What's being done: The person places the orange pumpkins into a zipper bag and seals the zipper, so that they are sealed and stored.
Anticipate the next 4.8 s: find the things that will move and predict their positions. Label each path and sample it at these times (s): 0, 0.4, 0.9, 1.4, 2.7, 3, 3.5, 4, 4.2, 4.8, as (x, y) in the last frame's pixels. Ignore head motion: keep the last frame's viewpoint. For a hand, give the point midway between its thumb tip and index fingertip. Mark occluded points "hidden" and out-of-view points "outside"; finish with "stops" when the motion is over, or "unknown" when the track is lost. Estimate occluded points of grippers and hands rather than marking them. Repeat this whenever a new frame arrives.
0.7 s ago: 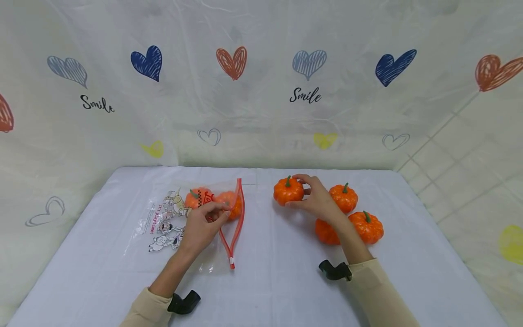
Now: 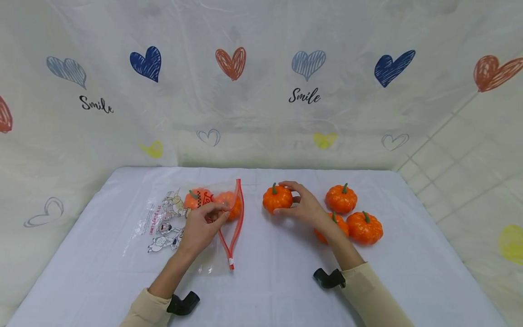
small orange pumpkin: (277, 199) (275, 203) (270, 204) (264, 207) (254, 211) (253, 215) (249, 212) (248, 210) stops
right hand: (284, 198) (282, 201) (276, 202) (270, 205) (263, 209) (261, 213) (258, 210) (257, 209) (256, 208) (251, 209)

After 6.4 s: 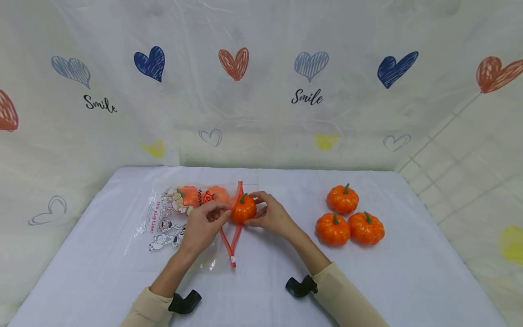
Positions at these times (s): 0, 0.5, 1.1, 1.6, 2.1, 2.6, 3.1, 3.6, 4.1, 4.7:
small orange pumpkin: (243, 209) (240, 210) (236, 210) (235, 208) (233, 205) stops
small orange pumpkin: (188, 198) (185, 198) (183, 199) (179, 200) (175, 200) (172, 201) stops
small orange pumpkin: (216, 200) (213, 199) (210, 199) (208, 199) (205, 200) (201, 201) stops
right hand: (253, 210) (252, 210) (249, 211) (248, 208) (246, 206) (245, 205) (247, 206) (257, 202) (275, 198) (296, 196)

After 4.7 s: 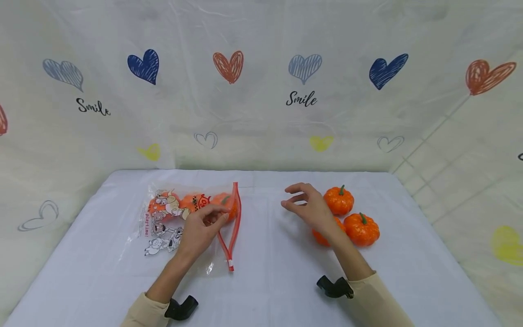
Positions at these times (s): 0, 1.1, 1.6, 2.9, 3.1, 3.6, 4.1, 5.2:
small orange pumpkin: (328, 232) (328, 232) (328, 232) (316, 231) (311, 232) (304, 233) (299, 235) (285, 226)
right hand: (291, 197) (315, 203) (331, 206) (332, 226) (326, 228) (316, 231) (311, 234) (297, 226)

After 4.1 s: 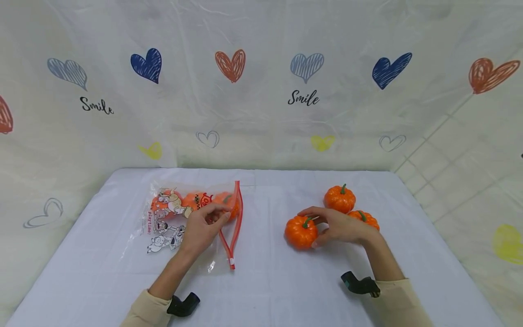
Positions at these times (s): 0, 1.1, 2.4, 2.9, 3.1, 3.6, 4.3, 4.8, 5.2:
small orange pumpkin: (301, 233) (287, 224) (266, 216) (257, 220) (256, 222) (249, 225) (244, 231) (240, 233) (238, 233)
right hand: (313, 232) (299, 224) (278, 217) (270, 220) (267, 222) (261, 224) (255, 229) (250, 231) (248, 231)

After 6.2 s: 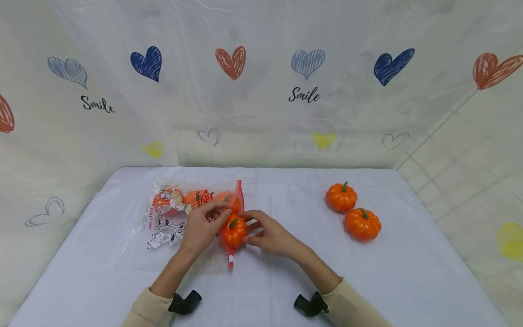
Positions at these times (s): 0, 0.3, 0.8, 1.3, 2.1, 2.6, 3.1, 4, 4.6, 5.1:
small orange pumpkin: (234, 232) (231, 233) (229, 234) (228, 236) stops
right hand: (247, 228) (244, 230) (243, 231) (242, 234) (239, 236) (245, 231) (264, 222) (299, 210) (314, 209) (327, 205)

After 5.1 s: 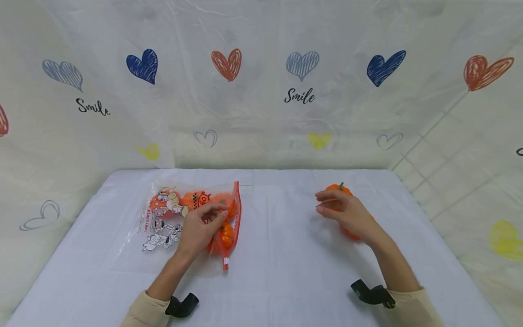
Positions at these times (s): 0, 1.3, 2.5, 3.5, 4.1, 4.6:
small orange pumpkin: (356, 227) (356, 227) (356, 227) (351, 227) (342, 229) (329, 224)
right hand: (324, 204) (365, 196) (373, 216) (364, 225) (355, 226) (342, 223)

